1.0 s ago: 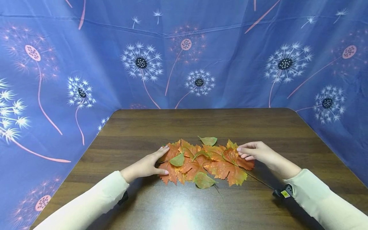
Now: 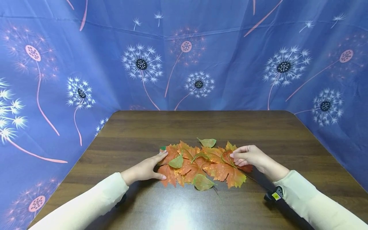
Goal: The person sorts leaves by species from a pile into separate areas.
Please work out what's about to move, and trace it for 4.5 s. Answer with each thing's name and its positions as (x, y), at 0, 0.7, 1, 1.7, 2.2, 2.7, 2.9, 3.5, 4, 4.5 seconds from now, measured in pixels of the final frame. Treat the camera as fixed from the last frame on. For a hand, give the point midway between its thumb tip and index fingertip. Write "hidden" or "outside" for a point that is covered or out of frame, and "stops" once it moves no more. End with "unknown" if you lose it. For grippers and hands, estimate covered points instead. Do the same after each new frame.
small red-orange birch leaf: (228, 157) (228, 157) (229, 156) (229, 151) (230, 144) (236, 137) (238, 135) (242, 128) (246, 123) (253, 121)
right hand: (235, 158) (235, 158) (235, 157) (235, 150) (238, 143) (243, 137) (245, 135) (248, 128) (253, 121) (261, 119)

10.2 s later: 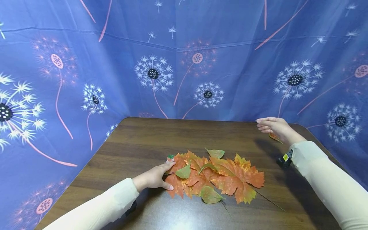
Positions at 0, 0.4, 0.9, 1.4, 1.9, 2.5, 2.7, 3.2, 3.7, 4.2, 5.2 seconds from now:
small green birch leaf: (216, 154) (216, 154) (216, 154) (216, 154) (216, 154) (216, 154) (216, 154) (216, 154) (216, 154) (218, 153) (219, 144)
right hand: (262, 121) (255, 122) (243, 125) (235, 128) (230, 132) (227, 137) (226, 140) (225, 147) (225, 151) (227, 152) (230, 144)

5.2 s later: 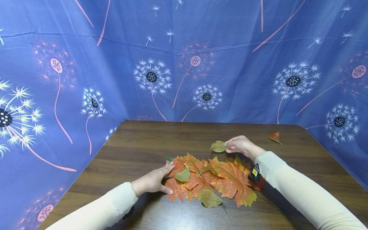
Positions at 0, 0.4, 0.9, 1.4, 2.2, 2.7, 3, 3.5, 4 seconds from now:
small green birch leaf: (219, 146) (219, 145) (221, 139) (227, 136) (236, 136) (244, 137) (249, 138) (257, 138) (261, 138)
right hand: (229, 146) (230, 145) (233, 141) (239, 138) (248, 139) (254, 140) (260, 141) (270, 142) (274, 142)

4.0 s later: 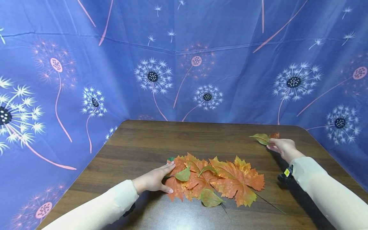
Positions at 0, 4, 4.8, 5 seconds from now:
small green birch leaf: (262, 139) (274, 147) stops
right hand: (275, 142) (276, 136) (259, 137) (256, 138)

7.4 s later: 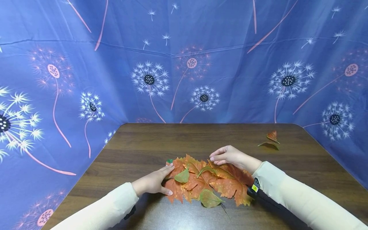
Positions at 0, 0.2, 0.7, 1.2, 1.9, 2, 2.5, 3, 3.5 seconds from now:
curled olive-brown birch leaf: (207, 169) (207, 169) (207, 169) (209, 171) (212, 181) (213, 182) (212, 183) (213, 187) (214, 189)
right hand: (214, 159) (214, 161) (211, 164) (210, 168) (211, 174) (211, 175) (210, 176) (211, 181) (212, 184)

